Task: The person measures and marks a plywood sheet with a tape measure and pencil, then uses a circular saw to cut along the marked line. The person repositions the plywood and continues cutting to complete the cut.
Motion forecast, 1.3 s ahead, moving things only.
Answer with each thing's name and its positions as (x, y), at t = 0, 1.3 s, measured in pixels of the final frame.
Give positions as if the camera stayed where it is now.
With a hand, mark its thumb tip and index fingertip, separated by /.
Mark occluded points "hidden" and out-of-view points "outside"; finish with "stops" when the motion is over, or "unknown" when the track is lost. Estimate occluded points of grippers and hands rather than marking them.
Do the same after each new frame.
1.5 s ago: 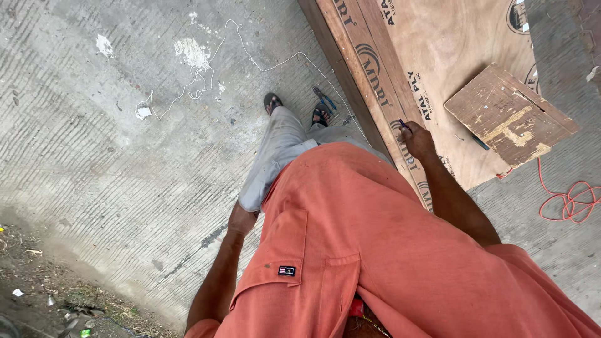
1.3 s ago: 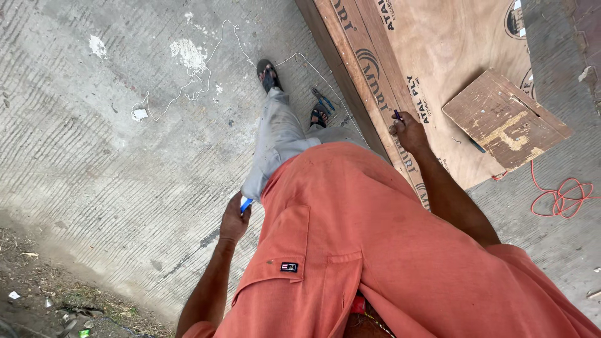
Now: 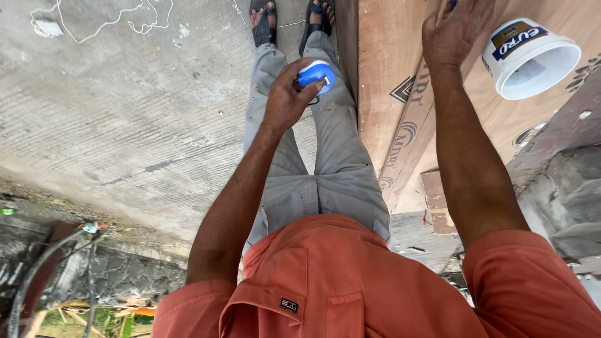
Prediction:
blue and white tape measure: (316, 77) (407, 21)
left hand: (316, 85)/(308, 61) (373, 12)/(370, 10)
right hand: (424, 10)/outside (399, 45)/(418, 14)

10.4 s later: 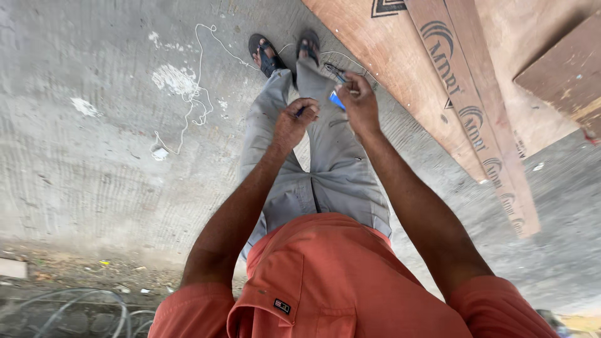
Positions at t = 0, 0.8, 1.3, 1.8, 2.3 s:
blue and white tape measure: (337, 99) (402, 213) (450, 185) (454, 159) (467, 146)
purple-blue marking pencil: (300, 112) (407, 163) (454, 185) (458, 158) (473, 145)
left hand: (313, 108)/(315, 103) (396, 221)/(407, 207) (443, 191)/(447, 185) (451, 161)/(453, 159) (463, 148)/(468, 146)
right hand: (339, 87)/(347, 74) (398, 214)/(396, 206) (439, 182)/(434, 175) (447, 160)/(444, 161) (449, 158)/(444, 157)

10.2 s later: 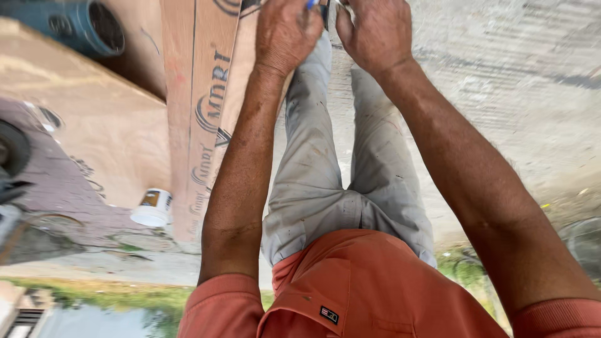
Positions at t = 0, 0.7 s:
blue and white tape measure: (311, 4) (346, 175)
left hand: (316, 9)/outside (327, 168)/(330, 167)

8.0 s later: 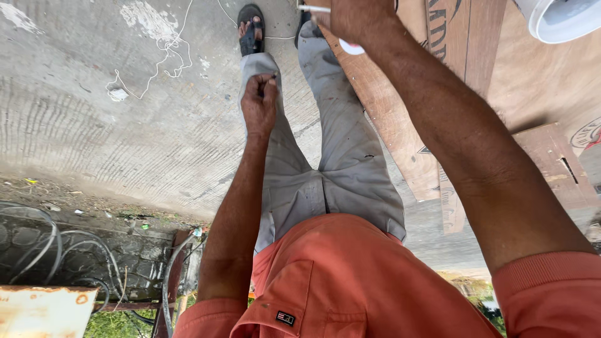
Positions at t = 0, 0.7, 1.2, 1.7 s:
purple-blue marking pencil: (262, 89) (267, 78) (352, 71) (478, 36)
left hand: (271, 79)/(270, 78) (267, 82)/(268, 72) (346, 72)/(346, 66) (432, 43)/(482, 13)

